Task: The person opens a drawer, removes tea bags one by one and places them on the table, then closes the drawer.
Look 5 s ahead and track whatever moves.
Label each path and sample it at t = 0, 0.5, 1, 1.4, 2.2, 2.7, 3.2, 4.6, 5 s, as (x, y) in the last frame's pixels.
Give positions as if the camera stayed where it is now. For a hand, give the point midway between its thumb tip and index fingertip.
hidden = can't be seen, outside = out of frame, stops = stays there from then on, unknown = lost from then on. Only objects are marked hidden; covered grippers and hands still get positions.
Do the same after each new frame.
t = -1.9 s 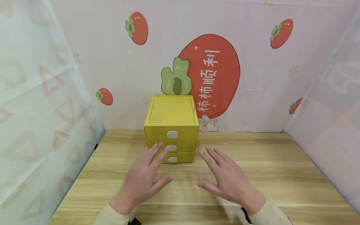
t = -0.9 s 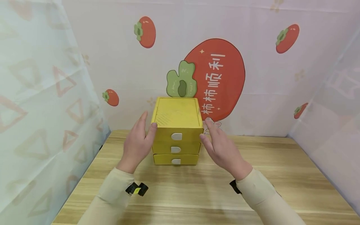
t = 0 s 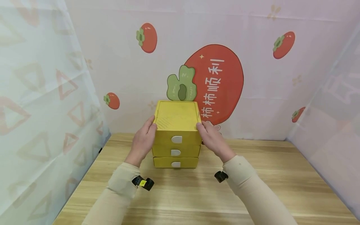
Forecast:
yellow three-drawer cabinet: (177, 130) (178, 130) (181, 131) (183, 132) (190, 133) (193, 133) (195, 132) (195, 131) (195, 129)
yellow drawer with white handle: (177, 139) (178, 139) (180, 140) (183, 141) (190, 142) (193, 142) stops
left hand: (151, 119) (152, 119) (154, 120) (158, 121) (165, 121) (169, 121) stops
right hand: (196, 122) (196, 123) (199, 124) (203, 123) (209, 124) (212, 124) (214, 124) (215, 121) (206, 127)

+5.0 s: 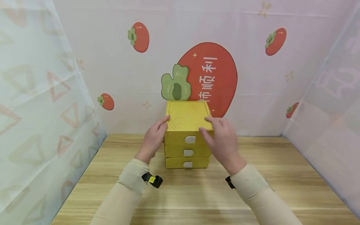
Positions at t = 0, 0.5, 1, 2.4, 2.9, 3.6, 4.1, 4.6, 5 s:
right hand: (200, 125) (186, 140) (185, 141) unknown

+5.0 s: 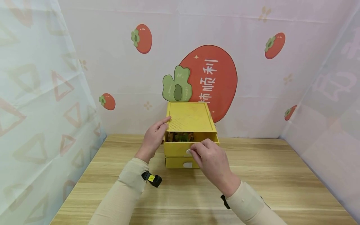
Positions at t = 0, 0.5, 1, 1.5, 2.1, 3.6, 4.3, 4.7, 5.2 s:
yellow drawer with white handle: (191, 145) (191, 146) (191, 146) (191, 147) (191, 149) (191, 151) (191, 152) stops
right hand: (188, 153) (187, 154) (187, 155) (188, 157) (188, 159) (187, 166) (187, 169) (187, 171) (187, 174)

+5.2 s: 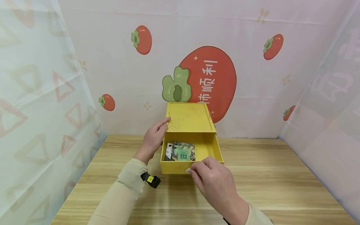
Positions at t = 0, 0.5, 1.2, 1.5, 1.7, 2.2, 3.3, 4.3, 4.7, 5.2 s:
right hand: (188, 174) (187, 175) (187, 177) (187, 178) (187, 179) (187, 181) (187, 186) (187, 185) (187, 183) (197, 169)

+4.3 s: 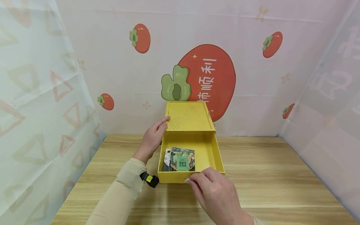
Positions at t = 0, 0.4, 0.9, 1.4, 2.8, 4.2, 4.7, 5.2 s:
green and black tea bag packet: (182, 162) (182, 162) (182, 162) (182, 162) (183, 161) (183, 162) (185, 157) (190, 147)
right hand: (186, 184) (187, 182) (196, 169) (201, 156) (188, 163) (191, 165) (188, 157) (195, 146)

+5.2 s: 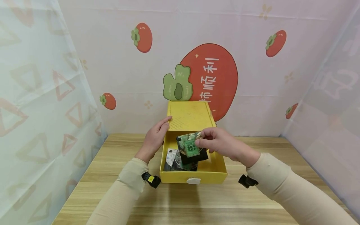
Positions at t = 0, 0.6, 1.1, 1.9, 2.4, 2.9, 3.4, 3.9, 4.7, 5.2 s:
green and black tea bag packet: (192, 148) (201, 138) (216, 124) (234, 118) (231, 128) (225, 134) (223, 142) (223, 147) (224, 151) (224, 150)
right hand: (197, 146) (202, 134) (217, 120) (237, 117) (233, 131) (227, 139) (223, 147) (222, 155) (226, 160) (224, 160)

